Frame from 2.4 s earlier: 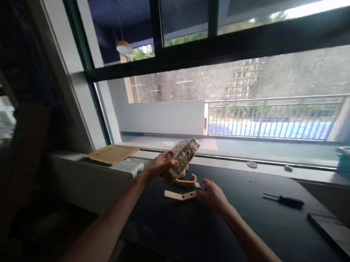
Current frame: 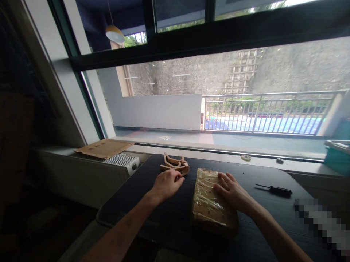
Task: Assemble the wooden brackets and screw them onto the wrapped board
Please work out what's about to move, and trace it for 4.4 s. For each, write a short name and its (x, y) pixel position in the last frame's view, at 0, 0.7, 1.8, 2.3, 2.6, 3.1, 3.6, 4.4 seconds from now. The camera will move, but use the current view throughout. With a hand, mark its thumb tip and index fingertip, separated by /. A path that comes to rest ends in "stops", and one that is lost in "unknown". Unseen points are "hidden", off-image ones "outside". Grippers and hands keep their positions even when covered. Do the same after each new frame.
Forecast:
plastic-wrapped wooden board: (213, 200) (208, 195) stops
wooden hook bracket: (176, 170) (175, 176) (166, 177) stops
wooden hook bracket: (175, 167) (176, 169) (166, 172) (165, 171) (165, 172) (164, 171) (164, 170) (165, 169)
left hand: (184, 178)/(181, 180) (173, 172)/(176, 173) (167, 172)/(170, 172) (166, 172)/(171, 171) (166, 173)/(167, 175) (166, 173)/(166, 176) (165, 177)/(165, 178) (164, 172)/(165, 173)
right hand: (214, 185)/(217, 174) (215, 186)/(217, 175) (174, 174)/(175, 169) (174, 174)/(175, 169) (172, 173)/(174, 169) (169, 171)/(170, 166) (168, 173)/(169, 172) (174, 173)/(173, 173)

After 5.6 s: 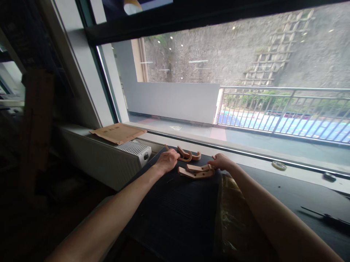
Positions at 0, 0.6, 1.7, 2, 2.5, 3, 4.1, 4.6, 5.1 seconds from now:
wooden hook bracket: (184, 158) (182, 160) (185, 155) (186, 152) (188, 153) (186, 156) (192, 151) (198, 142) (196, 144)
wooden hook bracket: (191, 154) (185, 154) hidden hidden hidden (198, 156) (205, 167) stops
left hand: (177, 159)/(179, 161) (180, 163)/(184, 163) (186, 156)/(190, 161) (188, 155)/(191, 157) (191, 150)/(193, 150) (186, 158)/(185, 155) (195, 145)/(198, 145) (200, 147)/(199, 135) (197, 143)/(198, 137)
right hand: (209, 162)/(211, 160) (187, 160)/(189, 160) (188, 158)/(190, 161) (186, 160)/(186, 160) (187, 152)/(188, 153) (194, 155)/(200, 162) (199, 139)/(194, 140) unknown

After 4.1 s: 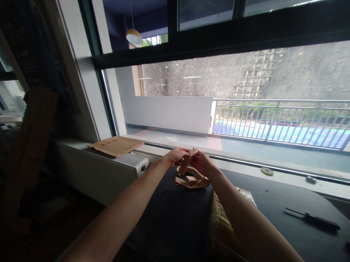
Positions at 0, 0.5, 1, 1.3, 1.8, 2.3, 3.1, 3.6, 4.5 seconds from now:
wooden hook bracket: (186, 161) (192, 152) (190, 154) (189, 154) (189, 153) (189, 155) (186, 153) (194, 157) (261, 200)
small dark screw: (194, 149) (194, 149) (195, 149) (194, 149) (194, 149) (193, 151) (191, 159) (209, 167) (288, 189)
left hand: (189, 155)/(192, 154) (194, 157)/(192, 145) (190, 153)/(192, 147) (189, 154)/(190, 148) (189, 153)/(192, 148) (189, 157)/(193, 148) (187, 153)/(188, 149) (194, 156)/(200, 160) (233, 187)/(232, 183)

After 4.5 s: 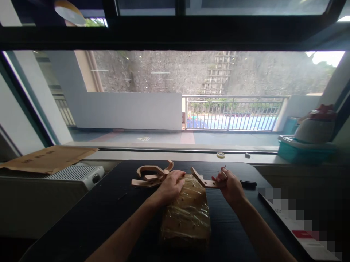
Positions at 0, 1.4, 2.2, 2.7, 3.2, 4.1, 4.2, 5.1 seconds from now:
plastic-wrapped wooden board: (187, 210) (197, 226) (199, 228) (199, 228) (199, 234) (200, 247) stops
wooden hook bracket: (208, 183) (220, 197) (221, 194) (189, 204) (202, 201) (186, 182) (186, 184) (191, 192)
small dark screw: (225, 168) (228, 182) (243, 173) (217, 187) (226, 189) (204, 164) (203, 167) (203, 159)
left hand: (185, 178)/(187, 173) (195, 181)/(192, 189) (167, 210)/(167, 209) (177, 212)/(178, 200) (189, 204)/(193, 188) (175, 181)/(175, 177) (175, 183)/(174, 180) (200, 168)/(197, 165)
right hand: (221, 168)/(223, 172) (227, 180)/(228, 183) (241, 175)/(240, 176) (216, 189)/(213, 193) (226, 191)/(225, 192) (202, 165)/(200, 169) (200, 167)/(199, 171) (202, 161)/(201, 162)

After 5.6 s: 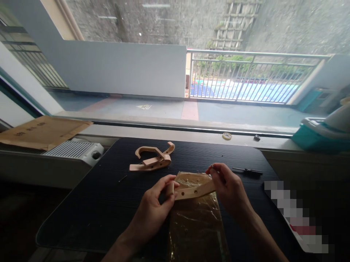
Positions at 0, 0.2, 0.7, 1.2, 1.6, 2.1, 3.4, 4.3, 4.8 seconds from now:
wooden hook bracket: (190, 192) (195, 180) (195, 177) (194, 186) (192, 194) (191, 178) (190, 180) (180, 179) (180, 179)
small dark screw: (212, 167) (219, 155) (221, 157) (217, 172) (212, 176) (208, 161) (204, 163) hidden hidden
left hand: (177, 193)/(177, 179) (183, 175)/(182, 167) (183, 175)/(184, 167) (180, 189)/(182, 180) (176, 198)/(179, 189) (177, 181)/(177, 173) (176, 182)/(176, 171) stops
right hand: (211, 169)/(209, 170) (216, 159)/(214, 162) (218, 161)/(216, 162) (217, 178)/(215, 174) (213, 185)/(211, 180) (208, 166)/(207, 165) (206, 167)/(203, 165) (188, 180)/(189, 186) (186, 177)/(185, 180)

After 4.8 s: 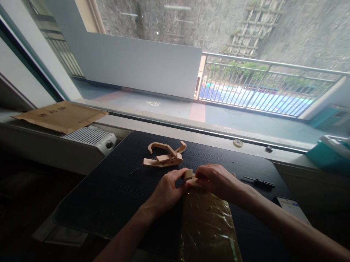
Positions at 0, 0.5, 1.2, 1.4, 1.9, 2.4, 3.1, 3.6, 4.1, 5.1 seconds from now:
wooden hook bracket: (194, 179) (195, 180) (196, 182) (196, 180) (198, 181) (200, 181) (198, 179) (201, 181) (210, 183) (209, 182)
black screwdriver: (261, 182) (261, 182) (261, 182) (261, 182) (261, 182) (261, 182) (261, 182) (261, 182) (261, 182) (219, 170)
left hand: (191, 184)/(192, 171) (191, 183)/(192, 169) (191, 184)/(191, 171) (190, 183)/(191, 169) (194, 182)/(198, 168) (190, 189)/(197, 181) (197, 183)/(198, 176) (198, 182)/(198, 177) (197, 180)/(198, 180) (195, 181)/(197, 180)
right hand: (200, 178)/(199, 182) (192, 182)/(200, 187) (195, 181)/(197, 186) (196, 181)/(198, 185) (200, 182)/(198, 183) (200, 182)/(198, 184) (201, 180)/(198, 183) (203, 185)/(196, 190) (271, 181)/(256, 170) (226, 172)/(218, 174)

